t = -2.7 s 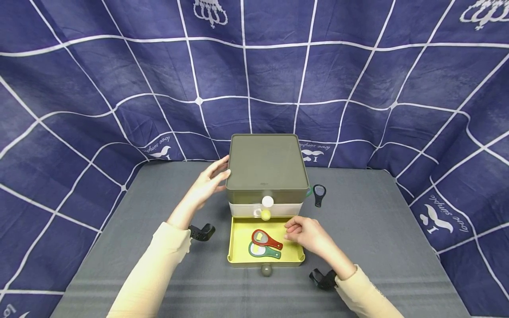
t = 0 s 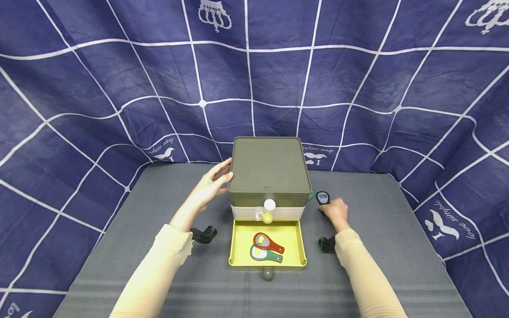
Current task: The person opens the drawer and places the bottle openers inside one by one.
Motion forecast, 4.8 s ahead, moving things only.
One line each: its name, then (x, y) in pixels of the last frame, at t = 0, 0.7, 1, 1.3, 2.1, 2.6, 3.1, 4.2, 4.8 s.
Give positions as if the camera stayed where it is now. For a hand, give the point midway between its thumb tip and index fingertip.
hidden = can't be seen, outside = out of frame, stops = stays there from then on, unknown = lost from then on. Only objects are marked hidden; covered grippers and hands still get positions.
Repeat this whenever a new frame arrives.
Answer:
black bottle opener: (323, 201) (327, 212) (324, 223) (312, 230) (275, 241) (270, 237) stops
right hand: (323, 212) (327, 225) (325, 238) (315, 246) (281, 255) (274, 249) (275, 243) (312, 216) (311, 203)

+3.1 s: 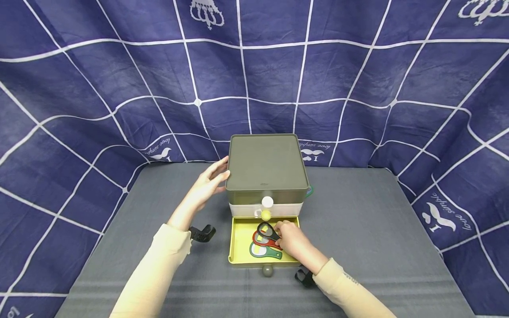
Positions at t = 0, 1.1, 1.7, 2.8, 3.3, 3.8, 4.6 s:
green bottle opener: (310, 192) (310, 192) (310, 192) (309, 194) (310, 194) (310, 195) (317, 213)
right hand: (274, 240) (310, 212) (309, 199) (309, 197) (312, 196) (310, 207) (318, 225)

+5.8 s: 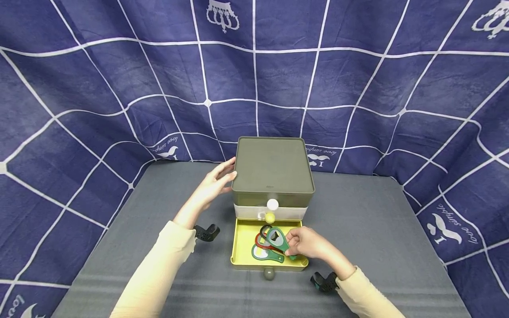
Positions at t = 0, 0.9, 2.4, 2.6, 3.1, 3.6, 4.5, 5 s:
yellow drawer with dark knob: (270, 245) (270, 245) (270, 245) (270, 245) (269, 244) (269, 244) (268, 232) (269, 227)
right hand: (284, 254) (279, 241) (269, 296) (267, 295) (264, 284) (263, 280) (261, 250) (263, 238)

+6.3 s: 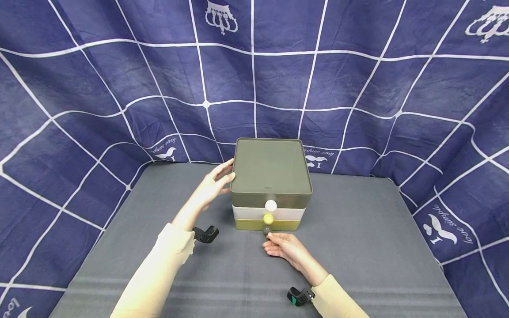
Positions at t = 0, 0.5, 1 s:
right hand: (264, 240) (291, 232) (316, 200)

